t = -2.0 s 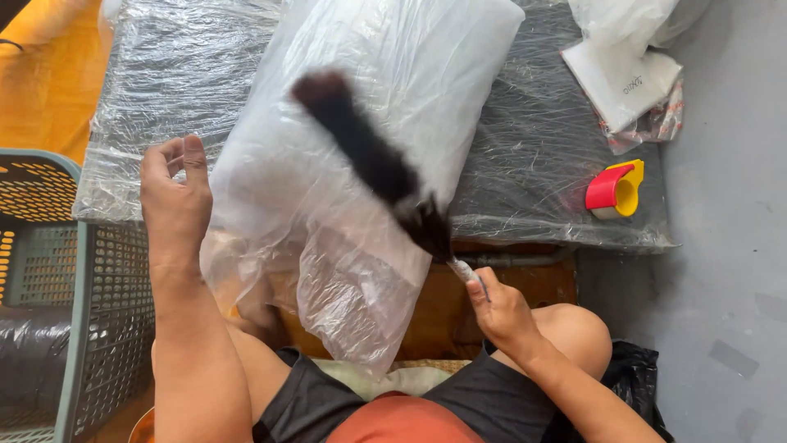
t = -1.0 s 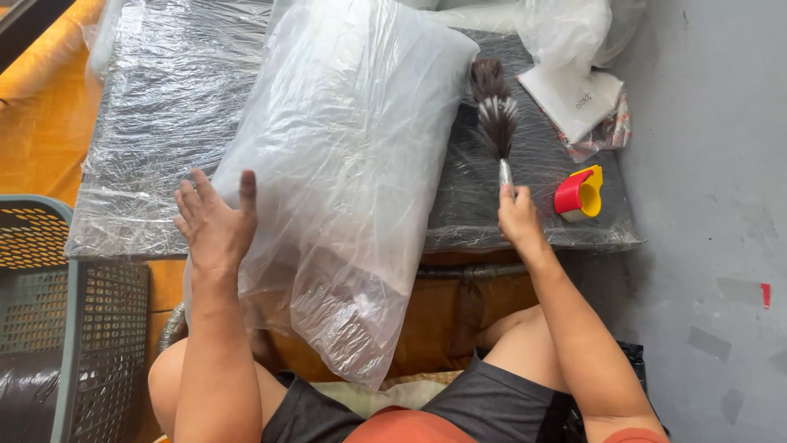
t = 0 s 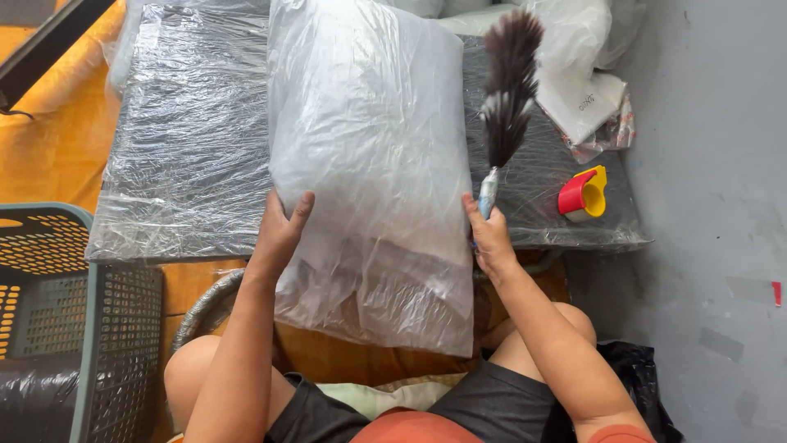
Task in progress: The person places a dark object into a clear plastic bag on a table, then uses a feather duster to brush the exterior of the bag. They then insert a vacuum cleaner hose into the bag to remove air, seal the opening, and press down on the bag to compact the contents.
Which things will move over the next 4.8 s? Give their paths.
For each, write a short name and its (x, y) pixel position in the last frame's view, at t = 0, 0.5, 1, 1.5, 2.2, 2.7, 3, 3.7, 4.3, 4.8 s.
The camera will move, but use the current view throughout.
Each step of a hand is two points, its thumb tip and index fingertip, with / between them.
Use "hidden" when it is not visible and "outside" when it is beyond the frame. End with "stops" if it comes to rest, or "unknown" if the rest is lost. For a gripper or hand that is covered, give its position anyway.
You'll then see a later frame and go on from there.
white pillow in a clear plastic bag: (371, 154) (368, 150) (368, 150) (372, 153) (370, 155) (371, 153) (374, 145) (350, 139) (342, 155) (344, 149)
dark feather duster: (507, 111) (462, 124) (380, 273) (515, 146) (523, 159) (523, 159) (523, 159) (516, 157) (400, 148) (348, 213)
left hand: (318, 184)/(286, 181) (284, 195)/(240, 175) (255, 189)/(224, 181) (352, 286)/(325, 268) (304, 226)/(313, 215) (338, 270)/(321, 269) (383, 246)/(346, 211) (365, 263)/(335, 217) (367, 270)/(339, 222) (377, 286)/(345, 275)
right hand: (467, 191)/(469, 206) (487, 223)/(492, 199) (474, 283)/(460, 259) (524, 222)/(543, 200) (486, 253)/(479, 247) (457, 288)/(451, 282) (423, 294)/(413, 280) (507, 218)/(534, 199) (481, 209)/(482, 192) (447, 250)/(438, 224)

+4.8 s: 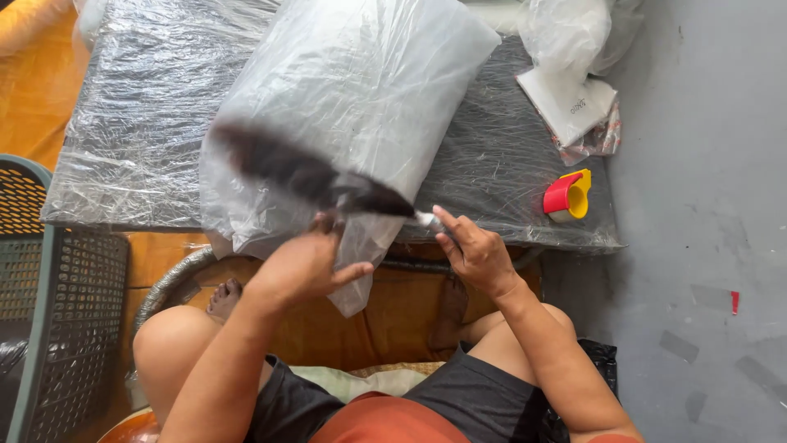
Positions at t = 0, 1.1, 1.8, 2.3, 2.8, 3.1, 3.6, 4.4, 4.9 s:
white pillow in a clear plastic bag: (344, 123) (372, 133) (392, 132) (400, 144) (397, 144) (390, 144) (387, 141) (410, 145) (436, 138)
dark feather duster: (344, 191) (509, 147) stops
left hand: (366, 269)/(333, 255) (305, 170)/(279, 174) (323, 176)/(301, 173) (419, 285)/(397, 216) (415, 259)/(404, 224) (379, 233)/(353, 215) (331, 206)/(313, 174) (370, 212)/(357, 206) (360, 220)/(354, 210)
right hand: (440, 239)/(433, 211) (430, 217)/(453, 194) (442, 252)/(471, 192) (533, 216)/(524, 209) (528, 220)/(525, 215) (486, 244)/(504, 229) (380, 267)/(389, 232) (405, 237)/(403, 230) (558, 263)/(551, 269)

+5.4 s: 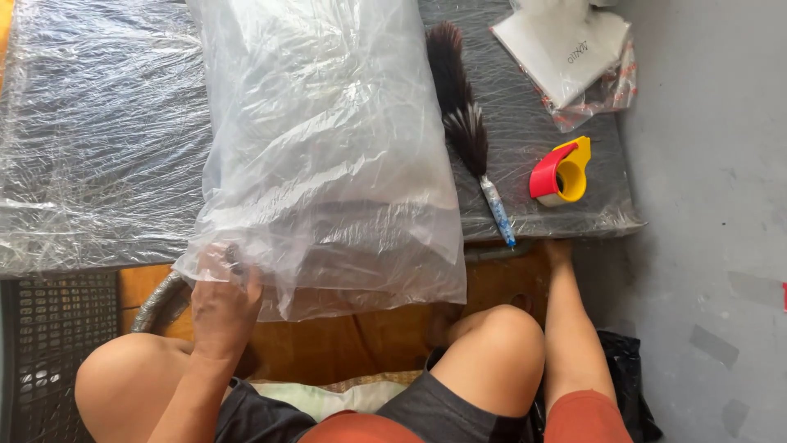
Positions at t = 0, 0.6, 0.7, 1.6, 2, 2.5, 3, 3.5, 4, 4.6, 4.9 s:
white pillow in a clear plastic bag: (326, 129) (315, 142) (314, 144) (294, 163) (278, 170) (278, 163) (283, 162) (288, 160) (288, 162) (287, 162) (280, 163)
gray vacuum cleaner hose: (166, 295) (154, 303) (156, 299) (136, 294) (159, 282) (156, 281) (160, 281) (167, 277) (170, 276) (161, 277) (161, 278)
left hand: (253, 263)/(232, 257) (236, 277)/(223, 254) (237, 272)/(223, 261) (244, 275)/(236, 270) (234, 280)/(231, 275) (236, 279)/(238, 273) (232, 282)/(234, 275) (237, 283)/(236, 272) (234, 285)/(238, 280) (243, 291)/(251, 295) (232, 295)/(236, 299)
right hand: (535, 234)/(556, 231) (530, 259)/(550, 254) (523, 265)/(540, 264) (429, 334)/(431, 273) (269, 339)/(258, 293) (273, 294)/(281, 258) (279, 280)/(316, 236) (270, 275)/(296, 260) (269, 276)/(298, 266) (286, 257)/(302, 253) (281, 265)/(299, 247)

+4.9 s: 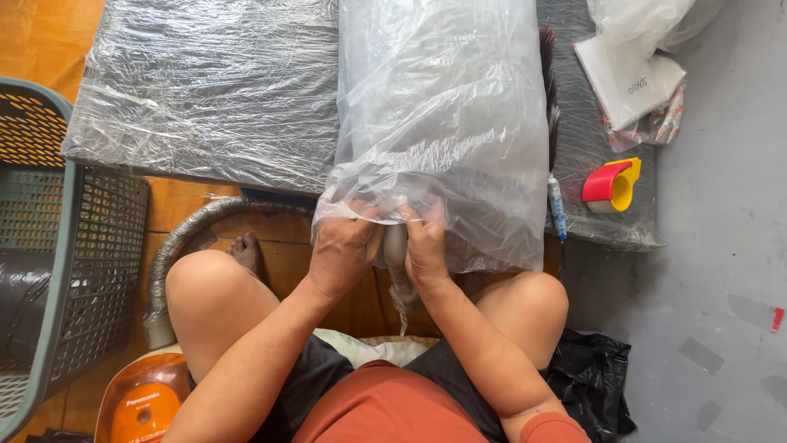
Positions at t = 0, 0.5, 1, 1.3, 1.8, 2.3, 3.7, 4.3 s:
gray vacuum cleaner hose: (240, 204) (241, 206) (238, 211) (244, 208) (244, 206) (247, 206) (266, 209) (258, 205)
left hand: (387, 212)/(387, 216) (393, 238)/(388, 220) (379, 159)/(324, 153) (408, 192)/(366, 184) (422, 207)/(392, 209) (407, 206)/(397, 204) (427, 217)/(401, 198) (422, 217)/(403, 199)
right hand: (394, 206)/(412, 193) (398, 186)/(408, 180) (398, 194)/(411, 190) (404, 191)/(410, 196) (411, 200)/(409, 198) (433, 209)/(438, 192) (482, 210)/(487, 213) (464, 205)/(449, 212)

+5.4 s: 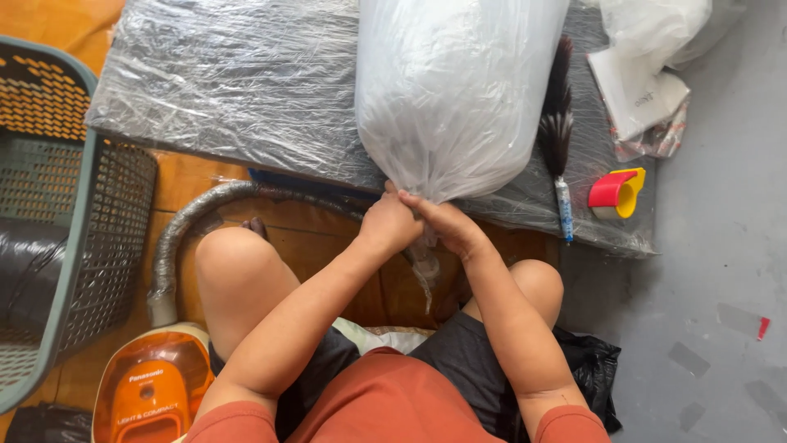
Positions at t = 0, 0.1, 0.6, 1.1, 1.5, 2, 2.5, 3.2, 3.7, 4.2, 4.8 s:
white pillow in a clear plastic bag: (455, 86) (453, 85) (441, 78) (428, 114) (423, 154) (415, 145) (405, 123) (401, 90) (414, 70) (422, 96) (414, 114)
gray vacuum cleaner hose: (248, 190) (239, 191) (180, 218) (168, 240) (151, 253) (157, 251) (151, 253) (148, 253) (154, 238) (172, 232) (156, 233)
left hand: (427, 213)/(398, 198) (424, 214)/(392, 192) (413, 232)/(394, 199) (335, 355)/(333, 322) outside outside outside outside outside outside (410, 193)/(385, 156)
right hand: (396, 187)/(408, 199) (405, 178)/(403, 188) (393, 190)/(381, 192) (405, 187)/(411, 197) (404, 196)/(411, 198) (400, 187)/(406, 190) (388, 188)/(395, 188) (380, 185)/(389, 200) (376, 209)/(379, 207) (373, 231)/(373, 227) (366, 249)/(370, 262)

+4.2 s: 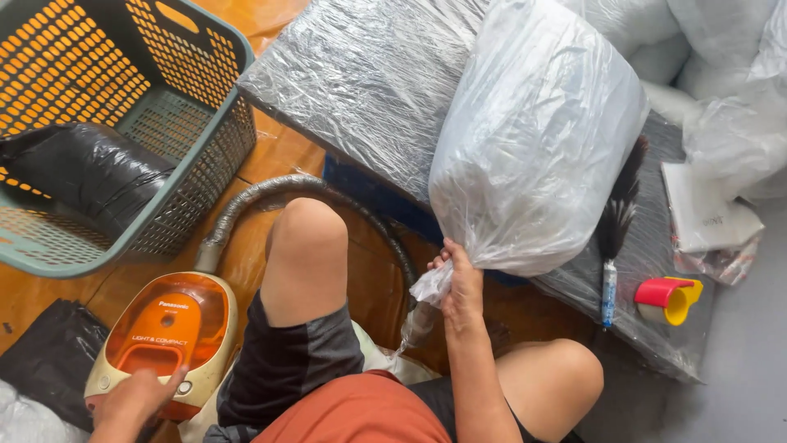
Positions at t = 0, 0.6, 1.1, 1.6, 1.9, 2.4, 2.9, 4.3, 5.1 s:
white pillow in a clear plastic bag: (535, 141) (530, 150) (528, 151) (527, 154) (525, 158) stops
gray vacuum cleaner hose: (293, 183) (282, 180) (297, 168) (338, 165) (352, 167) stops
left hand: (180, 364)/(160, 403) (511, 209)/(497, 173) (527, 208)/(533, 152) (528, 213)/(535, 156) (527, 213)/(532, 155) (525, 212)/(528, 158) (520, 212)/(524, 159) (515, 211)/(519, 162) (513, 211)/(517, 163)
right hand: (450, 242)/(450, 239) (438, 256)/(437, 269) (425, 266)/(424, 256) (422, 270)/(418, 268) (420, 273)/(414, 274) stops

